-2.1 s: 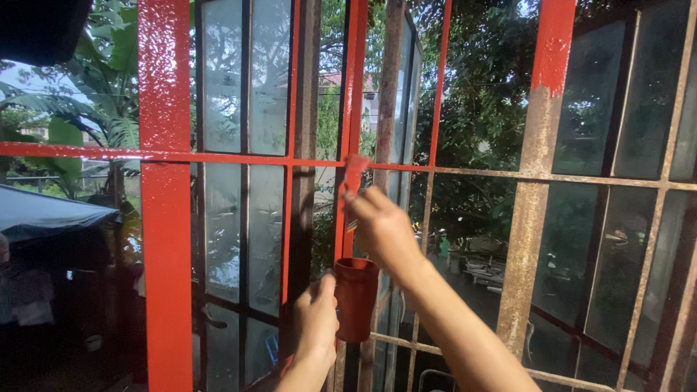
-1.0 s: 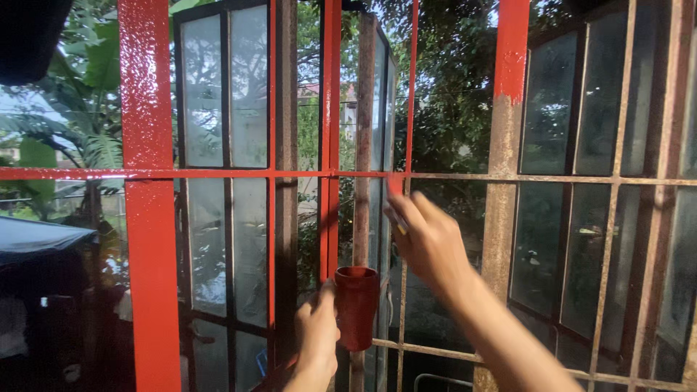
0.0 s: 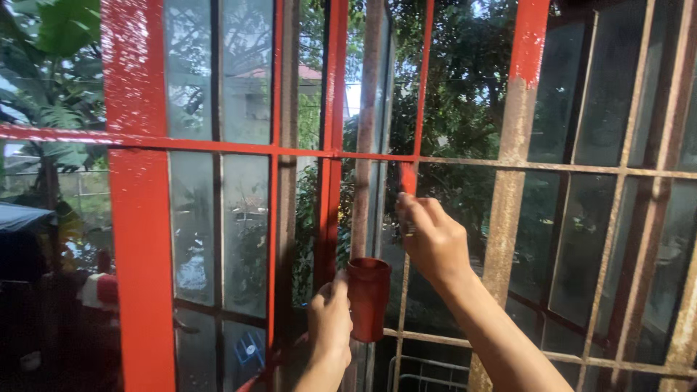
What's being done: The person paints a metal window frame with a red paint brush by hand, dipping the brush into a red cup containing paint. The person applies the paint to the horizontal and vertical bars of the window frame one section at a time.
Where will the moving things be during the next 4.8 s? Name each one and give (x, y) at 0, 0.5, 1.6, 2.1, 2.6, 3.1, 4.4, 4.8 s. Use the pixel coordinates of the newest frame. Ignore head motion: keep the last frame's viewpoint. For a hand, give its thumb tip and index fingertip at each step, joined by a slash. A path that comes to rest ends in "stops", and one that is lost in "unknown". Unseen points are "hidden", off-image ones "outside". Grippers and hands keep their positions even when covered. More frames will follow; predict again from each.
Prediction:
red paint cup: (368, 299) (360, 307) (380, 306) (376, 326) (377, 347) (378, 349) (373, 391) outside
red paint brush: (407, 189) (358, 182) (444, 201) (444, 239) (446, 210) (447, 200) (435, 311) (434, 320)
left hand: (341, 272)/(350, 293) (332, 282)/(344, 299) (352, 282)/(358, 295) (347, 303)/(351, 314) (349, 323)/(353, 333) (350, 324)/(356, 333) (345, 370)/(348, 377) (347, 382)/(353, 388)
right hand: (404, 213)/(403, 197) (362, 210)/(353, 186) (476, 206)/(468, 199) (474, 247)/(466, 240) (464, 242)/(454, 222) (476, 225)/(474, 207) (471, 333)/(445, 304) (470, 339)/(446, 315)

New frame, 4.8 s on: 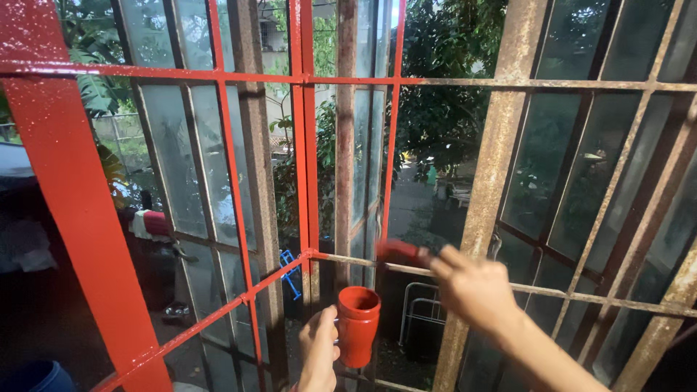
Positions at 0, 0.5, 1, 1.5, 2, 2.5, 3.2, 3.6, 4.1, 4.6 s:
red paint cup: (357, 327) (366, 330) (385, 344) (415, 356) (453, 354) (468, 287) (502, 146) (477, 170) (461, 174) (454, 189)
red paint brush: (412, 255) (402, 265) (420, 314) (463, 324) (514, 330) (560, 260) outside (607, 22) (562, 45) (562, 56)
left hand: (332, 308)/(339, 313) (341, 312)/(348, 318) (361, 323)/(369, 331) (391, 330)/(395, 341) (430, 325)/(435, 337) (442, 255)/(446, 269) (466, 105)/(480, 120) (441, 133)/(451, 145) (428, 139)/(438, 145) (421, 156)/(431, 168)
right hand: (447, 273)/(424, 251) (429, 284)/(417, 266) (444, 322)/(424, 315) (501, 320)/(478, 305) (583, 326)/(529, 317) (615, 275)/(593, 259) (691, 5)/outside (657, 36)/(640, 18) (601, 68)/(596, 56) (609, 76)/(596, 71)

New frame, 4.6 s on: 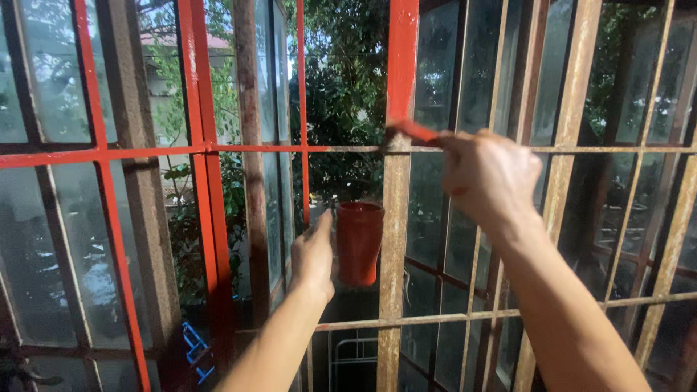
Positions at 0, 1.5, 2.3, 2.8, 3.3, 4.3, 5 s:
red paint cup: (359, 244) (361, 261) (374, 265) (374, 267) (379, 267) (384, 276) (355, 254)
red paint brush: (423, 134) (453, 118) (439, 133) (438, 132) (456, 129) (469, 67) outside
left hand: (326, 216)/(337, 226) (329, 231)/(335, 238) (342, 234)/(350, 242) (342, 236)/(349, 244) (348, 235)/(353, 245) (352, 247)/(354, 257) (321, 226)/(330, 245)
right hand: (455, 150)/(447, 145) (490, 114)/(483, 120) (472, 120)/(465, 121) (469, 115)/(462, 121) (489, 119)/(484, 118) (503, 85)/(497, 82) outside

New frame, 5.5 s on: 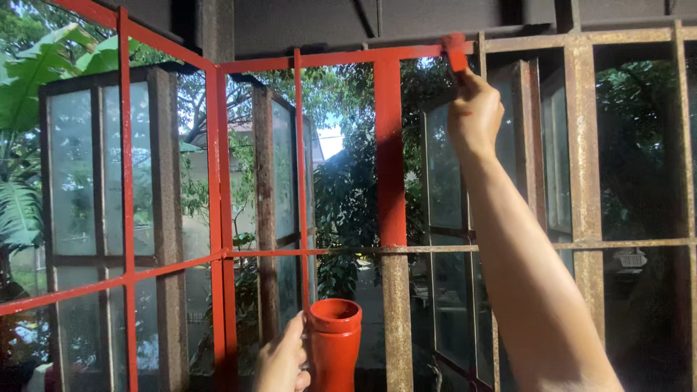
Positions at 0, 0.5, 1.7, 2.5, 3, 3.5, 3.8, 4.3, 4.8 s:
red paint cup: (334, 346) (329, 325) (358, 200) (326, 247) (342, 254) (341, 286) (345, 333) outside outside
red paint brush: (457, 61) (461, 49) (485, 30) (496, 54) (485, 70) (480, 94) (472, 218) (436, 323) (420, 234)
left hand: (299, 315)/(311, 333) (292, 292)/(302, 306) (325, 166)/(330, 180) (296, 214)/(303, 229) (308, 225)/(320, 238) (307, 251)/(317, 259) (309, 300)/(314, 316) (314, 390)/outside (307, 364)/(316, 374)
right hand: (465, 87)/(465, 65) (463, 84)/(465, 61) (475, 75)/(484, 44) (495, 103)/(505, 59) (501, 113)/(496, 98) (494, 134)/(495, 111) (501, 273)/(494, 231) (485, 387)/(465, 334) (460, 224)/(439, 224)

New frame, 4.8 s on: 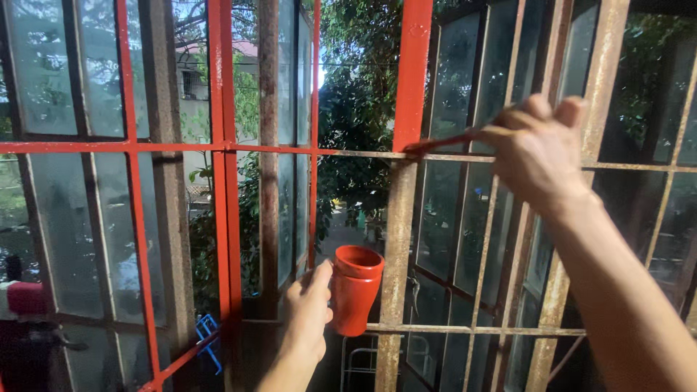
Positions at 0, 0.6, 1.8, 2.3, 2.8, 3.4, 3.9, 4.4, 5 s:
red paint cup: (355, 290) (351, 318) (390, 378) (394, 354) (393, 356) (387, 357) (391, 243) (385, 237) (386, 254)
red paint brush: (449, 142) (445, 231) (438, 340) (441, 325) (436, 317) (435, 327) (455, 224) (452, 179) (453, 142)
left hand: (327, 263)/(333, 273) (326, 296)/(330, 306) (366, 351)/(368, 370) (370, 325)/(377, 335) (370, 325)/(378, 337) (364, 328)/(373, 338) (366, 216)/(364, 235) (361, 209)/(360, 228) (361, 227)/(368, 240)
right hand: (494, 131)/(470, 132) (478, 270)/(464, 244) (470, 339)/(455, 320) (487, 323)/(457, 315) (469, 289)/(463, 293) (474, 310)/(463, 304) (507, 242)/(492, 236) (505, 178)/(494, 186) (500, 101)/(498, 129)

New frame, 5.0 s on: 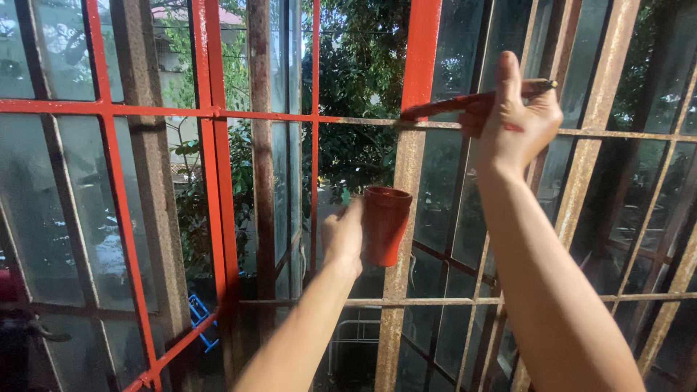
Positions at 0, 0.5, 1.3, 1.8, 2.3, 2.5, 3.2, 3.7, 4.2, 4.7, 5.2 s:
red paint cup: (384, 225) (371, 236) (353, 251) (323, 252) (325, 255) (319, 257) (335, 259) (343, 265) (349, 268) stops
red paint brush: (460, 103) (445, 172) (435, 150) (378, 146) (391, 145) (345, 140) (449, 164) (453, 161) (428, 168) (421, 159) (452, 155)
left hand: (359, 198)/(366, 212) (345, 212)/(349, 226) (326, 226)/(333, 235) (295, 227)/(301, 237) (297, 231)/(302, 242) (292, 233)/(298, 245) (309, 235)/(317, 243) (319, 240)/(323, 249) (323, 243)/(327, 252) (328, 245)/(329, 257) (328, 249)/(331, 259)
right hand: (513, 57)/(507, 88) (491, 189)/(478, 190) (461, 189)/(458, 175) (406, 174)/(403, 163) (423, 177)/(418, 165) (375, 166)/(370, 153) (480, 198)/(471, 186) (483, 189)/(474, 180) (457, 199)/(449, 188) (455, 184)/(446, 174) (465, 197)/(468, 179)

